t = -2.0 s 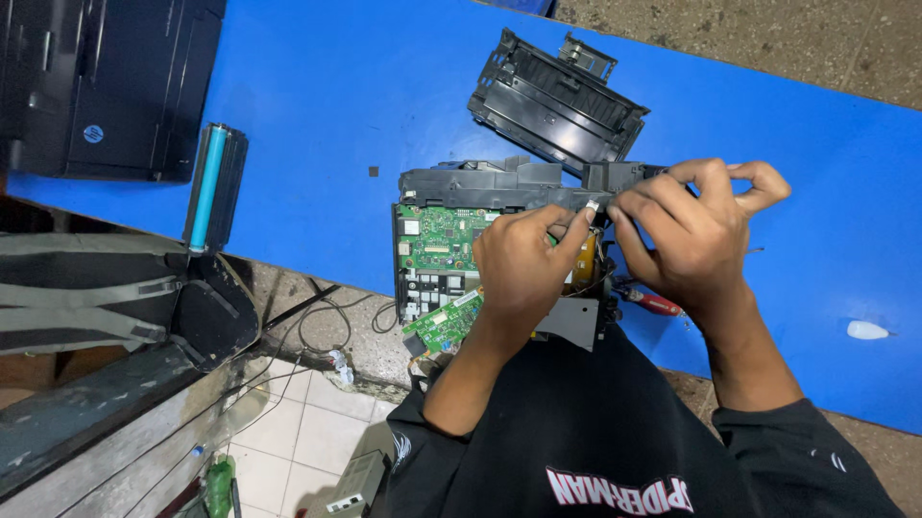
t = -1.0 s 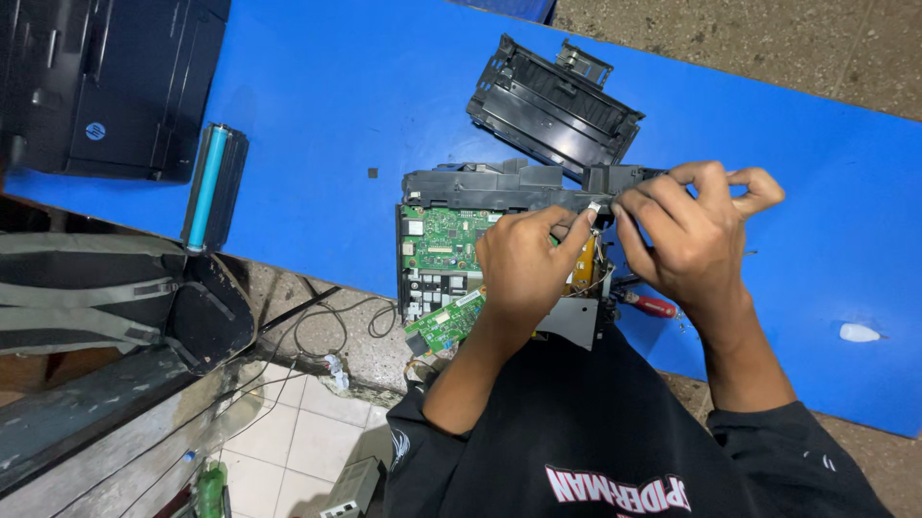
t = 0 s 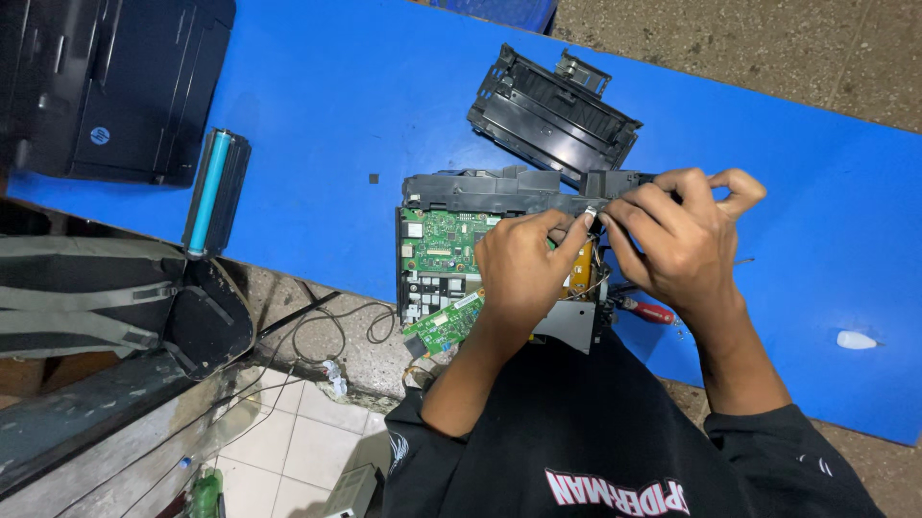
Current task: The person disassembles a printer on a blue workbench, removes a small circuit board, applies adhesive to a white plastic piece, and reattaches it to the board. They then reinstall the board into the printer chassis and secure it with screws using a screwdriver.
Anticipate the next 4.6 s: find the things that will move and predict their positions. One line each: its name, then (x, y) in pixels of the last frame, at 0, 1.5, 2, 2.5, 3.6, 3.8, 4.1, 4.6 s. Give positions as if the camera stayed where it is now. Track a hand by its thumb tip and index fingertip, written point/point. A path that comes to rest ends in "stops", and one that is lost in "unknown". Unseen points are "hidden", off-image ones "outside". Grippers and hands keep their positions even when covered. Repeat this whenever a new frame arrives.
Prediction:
open black printer chassis: (510, 243) (512, 261) (479, 255) (455, 243) (436, 236) stops
white ribbon cable: (589, 213) (584, 263) (555, 280) (518, 268) (514, 257) (511, 254) (502, 252) (500, 250)
left hand: (587, 216)/(570, 227) (569, 280)/(578, 263) (431, 246)/(422, 224) (434, 221)/(431, 191) (426, 222)/(428, 197) stops
right hand: (606, 212)/(616, 210) (594, 256)/(600, 237) (578, 288)/(586, 269) (546, 282)/(573, 249) (552, 267)/(561, 240) (543, 263)/(570, 230) (537, 258)/(565, 228) (541, 258)/(564, 222)

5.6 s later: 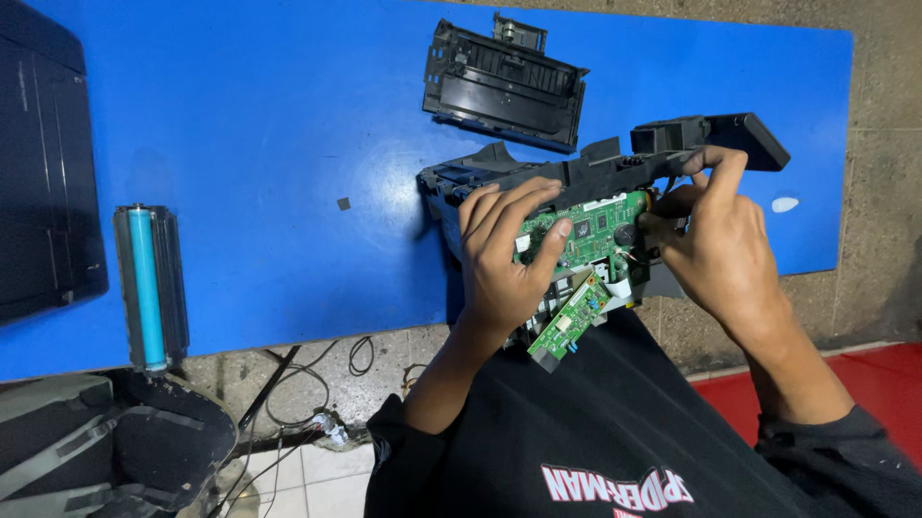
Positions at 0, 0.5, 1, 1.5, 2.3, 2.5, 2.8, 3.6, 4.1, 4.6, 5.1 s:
open black printer chassis: (566, 233) (590, 239) (631, 243) (646, 263) (646, 263) (646, 263) (646, 263) (630, 257) (643, 242) stops
small green circuit board: (569, 319) (569, 319) (569, 319) (585, 310) (571, 295) (577, 298) (587, 314) (595, 315) (635, 311) stops
long black-handled screwdriver: hidden hidden hidden (686, 217) (686, 217) (686, 217) (686, 217) (686, 217) (686, 217) (657, 205) (834, 296)
white ribbon cable: (660, 228) (668, 231) (687, 233) (708, 234) stops
left hand: (565, 222)/(553, 193) (577, 226)/(566, 197) (600, 228)/(592, 197) (509, 326)/(485, 304) outside outside (567, 361)/(532, 301) (570, 315)/(517, 274) (513, 325)/(456, 287) (525, 331)/(514, 323) (665, 245)/(665, 232)
right hand: (651, 218)/(694, 167) (669, 231)/(716, 179) (684, 227)/(730, 180) (660, 339)/(665, 303) (603, 330)/(598, 293) (604, 334)/(602, 296) (609, 351)/(605, 303) (617, 340)/(649, 307) (740, 265)/(760, 256) (631, 226)/(623, 217) (836, 308)/(874, 327)

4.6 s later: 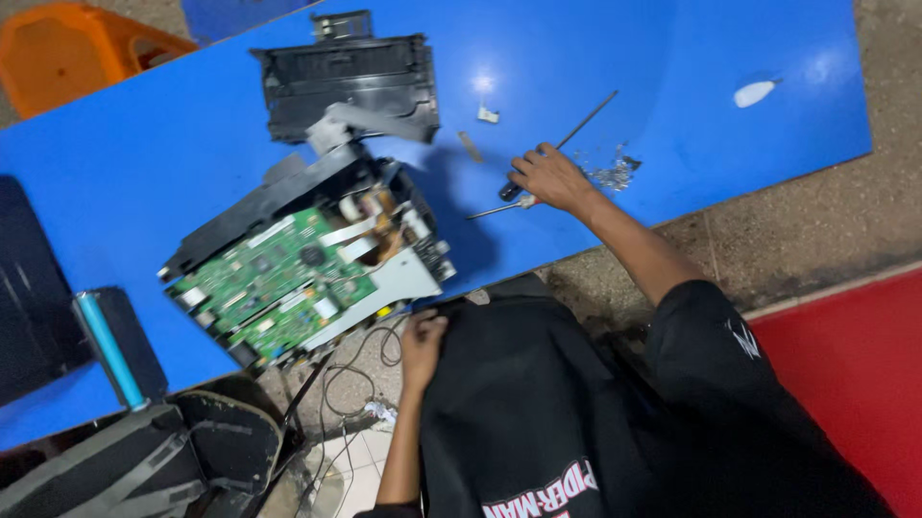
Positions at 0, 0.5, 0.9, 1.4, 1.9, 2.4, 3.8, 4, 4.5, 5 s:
small green circuit board: (278, 329) (278, 329) (278, 329) (278, 329) (278, 329) (278, 329) (278, 329) (299, 317) (323, 299) (322, 297)
long black-handled screwdriver: (550, 151) (811, 193) (788, 234) (780, 229) (770, 235) (786, 236) (644, 279) (523, 327) (451, 375) (479, 339)
left hand: (438, 319)/(434, 312) (590, 189)/(587, 174) (597, 163)/(597, 157) (617, 176)/(621, 161) (626, 197)/(617, 188) (633, 186)/(630, 181) (439, 355)/(425, 317) (361, 369)/(276, 308) (350, 326)/(323, 289) (354, 329)/(332, 300)
right hand: (532, 182)/(521, 176) (834, 206)/(916, 216) (811, 256)/(878, 264) (801, 243)/(864, 251) (791, 252)/(850, 256) (817, 256)/(886, 270) (698, 288)/(684, 258) (598, 321)/(585, 293) (544, 373)/(527, 351) (573, 370)/(542, 320)

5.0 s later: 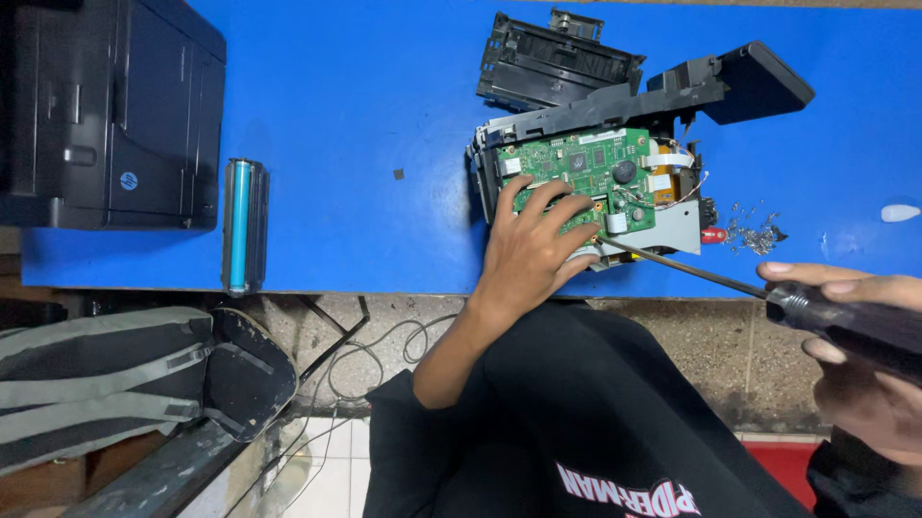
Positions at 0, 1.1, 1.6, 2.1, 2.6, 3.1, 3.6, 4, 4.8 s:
small green circuit board: (562, 226) (557, 220) (559, 220) (559, 221) (563, 216) (564, 216) (536, 205) (533, 199) (529, 200)
long black-handled screwdriver: (766, 296) (812, 300) (828, 286) (829, 274) (776, 282) (754, 275) (685, 214) (659, 209) (701, 243)
left hand: (592, 263)/(593, 228) (594, 244)/(588, 232) (597, 243)/(590, 233) (598, 247)/(591, 233) (590, 267)/(609, 235) (594, 262)/(607, 230) (589, 239)/(609, 214) (587, 234)/(607, 208) (596, 243)/(622, 217)
right hand: (809, 355)/(831, 296) (856, 356)/(870, 308) (856, 336)/(847, 311) (851, 308)/(837, 281) (803, 310)/(810, 273) (777, 301)/(791, 263) (716, 271)/(690, 228) (689, 269)/(694, 205) (753, 299)/(714, 253)

